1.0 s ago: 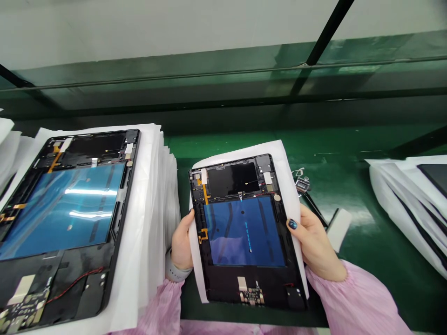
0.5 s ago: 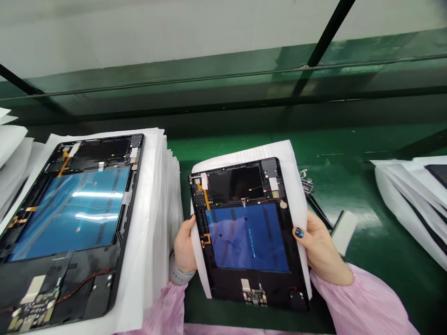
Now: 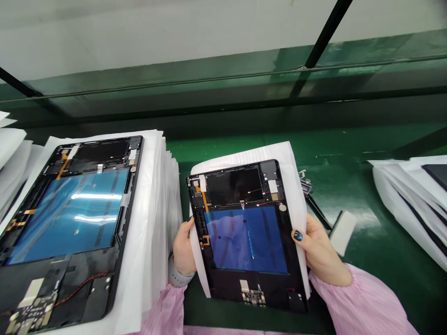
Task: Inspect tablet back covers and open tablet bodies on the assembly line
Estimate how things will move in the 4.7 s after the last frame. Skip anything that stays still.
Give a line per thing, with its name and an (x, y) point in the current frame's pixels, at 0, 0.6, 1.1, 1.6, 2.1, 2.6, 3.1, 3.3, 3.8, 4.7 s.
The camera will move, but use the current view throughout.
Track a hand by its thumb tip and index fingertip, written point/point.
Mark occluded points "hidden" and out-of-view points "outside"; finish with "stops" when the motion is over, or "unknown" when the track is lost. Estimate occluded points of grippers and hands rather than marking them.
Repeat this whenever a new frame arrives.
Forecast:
black tablet shell with white foam sheet: (246, 236) (244, 235) (239, 231) (239, 231) (239, 233) (242, 233) (247, 236) (249, 230) stops
left hand: (199, 217)/(201, 225) (199, 220)/(201, 230) (199, 222)/(209, 224) (199, 220)/(211, 219) (204, 224)/(214, 230) (207, 220)/(213, 244) (204, 209)/(211, 206) (213, 208)/(216, 197) (215, 207)/(204, 186) (215, 215)/(217, 215)
right hand: (288, 228)/(271, 214) (284, 222)/(268, 212) (274, 208)/(262, 203) (274, 212)/(262, 206) (277, 213)/(270, 223) (277, 213)/(268, 221) (273, 208)/(267, 207) (272, 207)/(272, 212) (276, 206)/(276, 211) (301, 195)/(305, 182)

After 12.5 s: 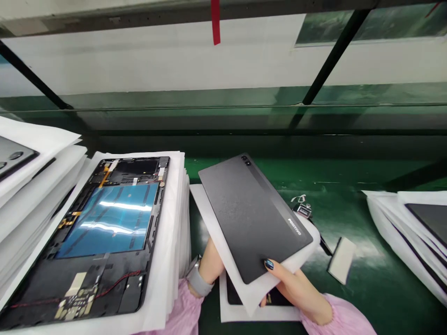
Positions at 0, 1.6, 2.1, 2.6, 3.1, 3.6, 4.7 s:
black tablet shell with white foam sheet: (253, 214) (281, 256) (283, 255) (264, 247) (260, 246) (262, 246) (258, 240)
right hand: (264, 259)/(263, 301) (345, 268)/(309, 249) (349, 272)/(320, 267) (294, 247)/(288, 257) (287, 241)/(276, 246) (286, 229)/(276, 237) (295, 220)/(280, 219)

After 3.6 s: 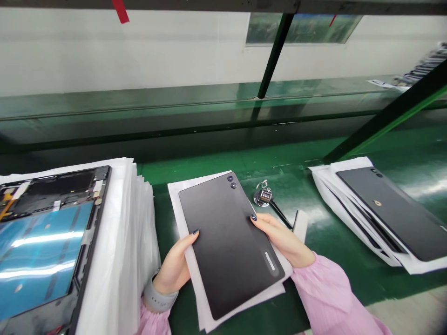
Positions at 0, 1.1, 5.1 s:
black tablet shell with white foam sheet: (228, 240) (225, 234) (220, 254)
left hand: (200, 234)/(209, 236) (190, 230)/(203, 231) (200, 251)/(189, 247)
right hand: (247, 218)/(241, 227) (254, 207)/(244, 208) (255, 215)/(257, 203)

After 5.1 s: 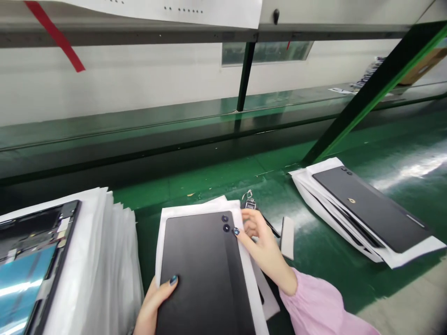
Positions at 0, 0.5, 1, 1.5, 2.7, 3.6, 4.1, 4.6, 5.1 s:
black tablet shell with white foam sheet: (204, 279) (194, 265) (210, 230) (187, 260) (190, 266) (194, 272) (206, 273) (210, 279) (210, 282)
right hand: (236, 230)/(238, 217) (227, 252)/(239, 261) (232, 257)/(226, 232) (220, 282)/(190, 292) (228, 238)/(229, 248) (223, 258)/(218, 237) (228, 237)/(225, 216) (230, 242)/(225, 219) (234, 244)/(232, 214)

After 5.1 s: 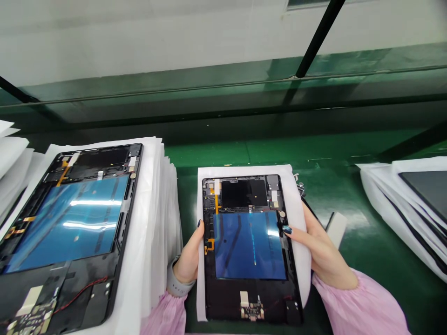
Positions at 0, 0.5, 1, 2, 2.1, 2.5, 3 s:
black tablet shell with white foam sheet: (249, 247) (252, 249) (252, 250) (246, 240) (245, 239) (245, 236) (246, 235)
left hand: (209, 220)/(232, 209) (208, 227)/(228, 227) (208, 228)/(230, 229) (208, 221)/(220, 218) (208, 220)/(212, 216) (214, 214)/(215, 204) (210, 217)/(209, 199)
right hand: (281, 222)/(278, 192) (289, 230)/(280, 203) (290, 233)/(281, 208) (278, 214)/(274, 192) (274, 212)/(272, 196) (268, 211)/(265, 201) (283, 204)/(289, 187)

